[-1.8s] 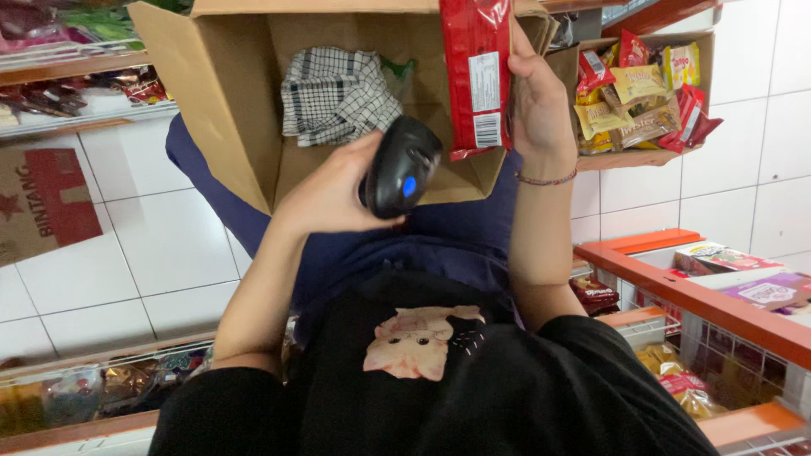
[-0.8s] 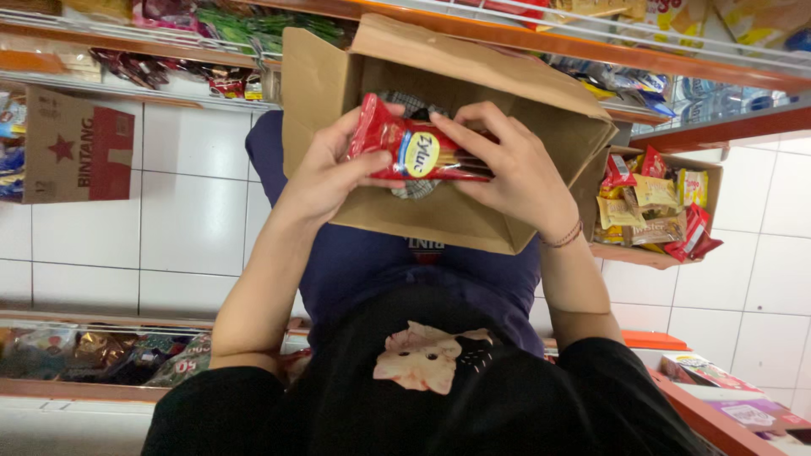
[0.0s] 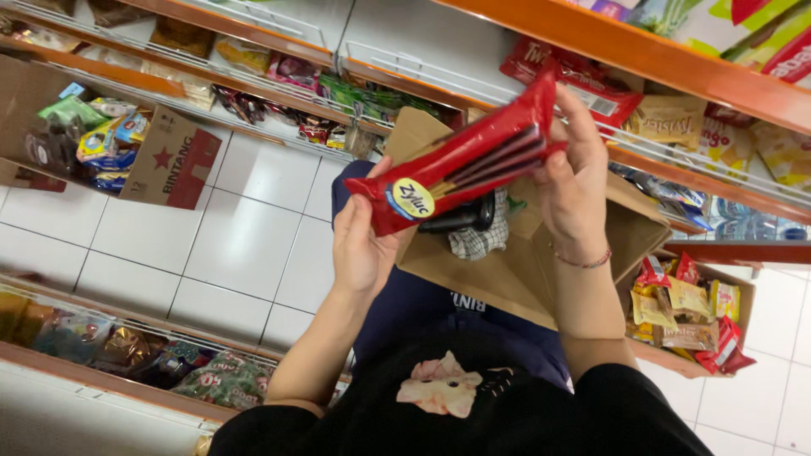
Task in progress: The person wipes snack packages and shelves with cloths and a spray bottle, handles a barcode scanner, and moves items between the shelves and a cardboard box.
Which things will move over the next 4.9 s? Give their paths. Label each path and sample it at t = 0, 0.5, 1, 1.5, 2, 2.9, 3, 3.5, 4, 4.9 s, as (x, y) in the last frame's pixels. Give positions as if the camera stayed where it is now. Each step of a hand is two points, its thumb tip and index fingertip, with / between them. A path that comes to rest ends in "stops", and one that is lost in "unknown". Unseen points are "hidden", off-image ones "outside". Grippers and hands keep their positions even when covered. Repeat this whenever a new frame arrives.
red Zyluc snack pack: (461, 161) outside outside outside outside hidden hidden hidden hidden hidden
black barcode scanner: (461, 217) (461, 217) (461, 217) (461, 217) (461, 217) (461, 217) (461, 217) (483, 204) (501, 207) (554, 238)
checkered cloth: (479, 237) (479, 237) (479, 237) (479, 237) (479, 237) (479, 237) (479, 237) (479, 237) (496, 246) (524, 244)
green spray bottle: (516, 205) (516, 205) (516, 205) (516, 205) (516, 205) (516, 205) (516, 205) (516, 205) (516, 205) (466, 195)
left hand: (357, 195)/(385, 166) (342, 106)/(307, 53) outside outside outside (474, 184)/(479, 166) (483, 203)/(488, 178) (472, 233)/(482, 179) (513, 230)/(502, 215) (495, 208)/(494, 204)
right hand: (552, 152)/(551, 88) (374, 90)/outside outside outside outside (545, 127)/(556, 106) (562, 165)/(572, 149) (526, 222)/(536, 209) (526, 211)/(504, 207) (561, 229)/(557, 225)

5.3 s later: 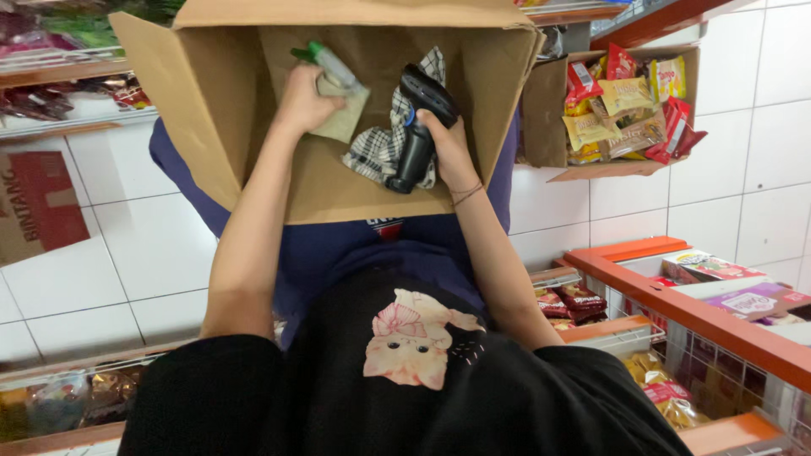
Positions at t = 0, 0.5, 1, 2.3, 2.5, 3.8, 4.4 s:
black barcode scanner: (421, 122) (497, 140) (396, 127) (387, 80) (353, 81) (12, 8) outside
checkered cloth: (384, 142) (436, 176) (341, 125) (315, 147) (283, 147) outside outside
green spray bottle: (324, 66) (288, 122) (163, 119) (149, 150) (110, 135) outside outside
pale green cloth: (342, 111) (336, 209) hidden (50, 316) (18, 306) (25, 107) (6, 110)
left hand: (348, 103)/(340, 73) (352, 181)/(346, 130) (256, 193)/(266, 171) (83, 204)/(130, 186) (2, 199)/(52, 181) outside outside
right hand: (421, 113)/(425, 98) (524, 165)/(436, 112) (435, 141)/(402, 85) (394, 96)/(351, 29) (385, 88)/(349, 18) outside outside

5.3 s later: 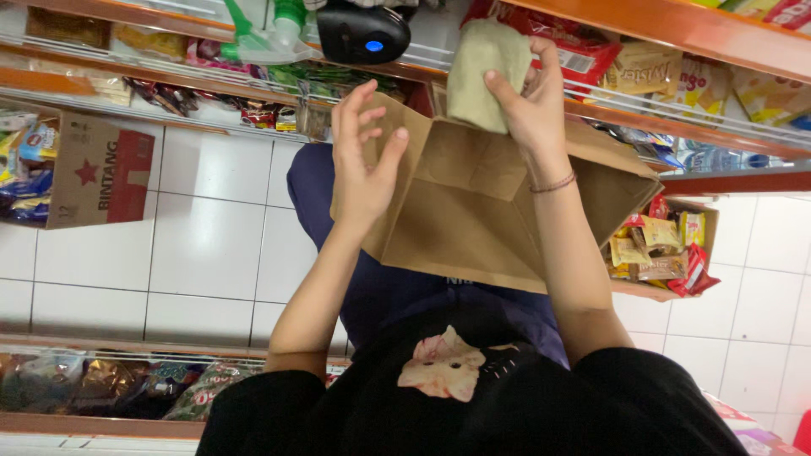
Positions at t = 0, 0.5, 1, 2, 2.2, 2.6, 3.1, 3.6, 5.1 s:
large plain cardboard box: (494, 196) (494, 196) (503, 205) (606, 277) (675, 308) (797, 380) (755, 403) (708, 396) (642, 359)
left hand: (402, 132)/(371, 81) (432, 162)/(412, 109) (419, 166)/(406, 129) (537, 216)/(554, 184) (571, 232)/(596, 193) (728, 255)/(783, 232) (666, 279)/(678, 268) (602, 291)/(595, 285) (612, 250)/(610, 242)
right hand: (486, 72)/(517, 39) (495, 75)/(516, 46) (526, 91)/(538, 90) (678, 335)/(690, 328) (734, 377)/(751, 371) outside (788, 455)/outside (741, 420)/(756, 413) (641, 308)/(652, 310)

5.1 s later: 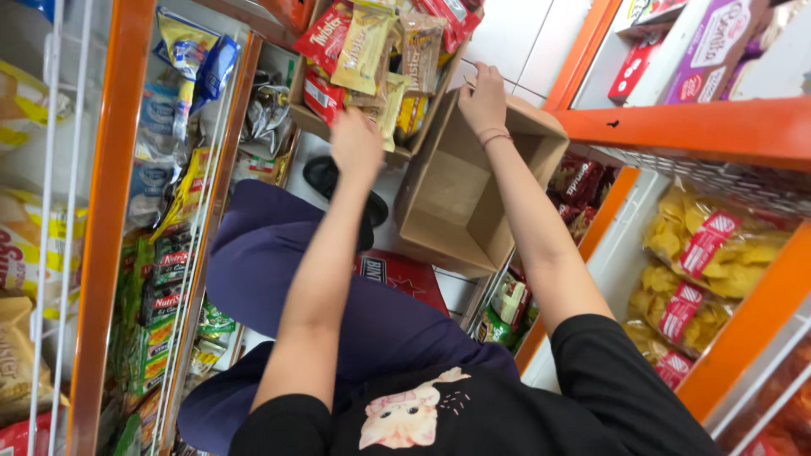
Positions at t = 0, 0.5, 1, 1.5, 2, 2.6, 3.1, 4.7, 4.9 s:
large plain cardboard box: (479, 184) (515, 185) stops
cardboard box of Twister and Tango snacks: (380, 70) (400, 54) (407, 57) (395, 84) (419, 185) (515, 263) (524, 246) (521, 67) (534, 54)
left hand: (368, 125)/(360, 123) (314, 91)/(306, 79) (335, 89)/(326, 95) (312, 103)/(301, 108) (312, 226)/(305, 226) (425, 310)/(410, 309) (448, 303)/(431, 303) (457, 29)/(449, 23) (459, 22)/(447, 14)
right hand: (464, 85)/(475, 65) (456, 86)/(469, 87) (474, 75)/(480, 86) (471, 87)/(478, 100) (527, 152)/(543, 171) (652, 266)/(662, 286) (638, 277)/(642, 290) (626, 112)/(631, 133) (616, 113)/(621, 138)

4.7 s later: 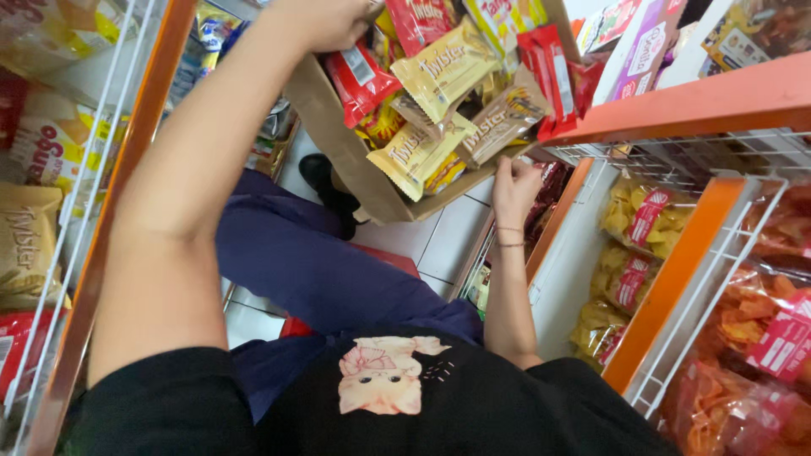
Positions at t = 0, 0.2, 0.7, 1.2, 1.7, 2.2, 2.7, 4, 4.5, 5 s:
black barcode scanner: hidden hidden hidden hidden hidden outside outside outside (39, 447) (198, 329)
checkered cloth: hidden hidden hidden hidden hidden hidden hidden outside outside (260, 162)
pale green cloth: hidden hidden hidden hidden outside outside outside outside (52, 375) (319, 282)
cardboard box of Twister and Tango snacks: (437, 89) (452, 80) (472, 68) (502, 63) (533, 72) (484, 73) stops
left hand: (360, 26)/(353, 18) (365, 20)/(355, 8) (360, 60)/(331, 28) (399, 106)/(381, 74) (394, 146)/(387, 103) (156, 367)/(119, 356) outside outside outside outside/(87, 444)
right hand: (505, 156)/(507, 177) (498, 155)/(499, 179) (461, 180)/(471, 157) (450, 178)/(461, 171) (446, 173)/(458, 162) (180, 265)/(163, 270) outside outside outside (184, 358)/(160, 352)

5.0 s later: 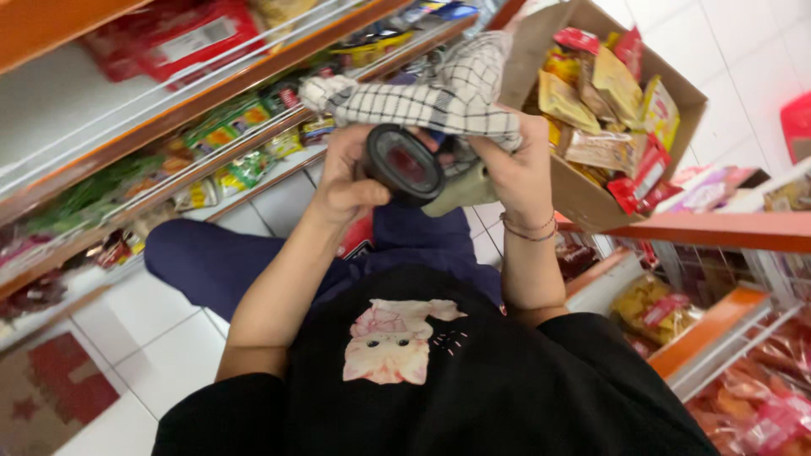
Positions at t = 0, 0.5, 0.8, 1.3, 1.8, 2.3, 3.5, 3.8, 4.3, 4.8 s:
black barcode scanner: (404, 162) (591, 103) (579, 93) (606, 94) stops
checkered cloth: (431, 99) (621, 114) (592, 86) (605, 77) stops
green spray bottle: outside outside outside outside outside outside (84, 253) (167, 253) (146, 239) (159, 239)
pale green cloth: (463, 190) (607, 171) (587, 135) (617, 136) stops
left hand: (385, 200)/(419, 147) (627, 76)/(624, 79) (623, 95)/(604, 52) (629, 130)/(653, 74) (417, 162)/(414, 145) (37, 283)/(37, 269) (4, 366)/outside (167, 328)/(28, 310) (72, 266)/(16, 255) (63, 229)/(60, 230)
right hand: (471, 138)/(465, 123) (671, 125)/(682, 109) (611, 135)/(662, 101) (637, 136)/(690, 118) (456, 117)/(464, 91) (187, 225)/(163, 219) (105, 305)/(15, 294) (162, 303)/(115, 261) (208, 288)/(165, 237) (239, 259)/(208, 236)

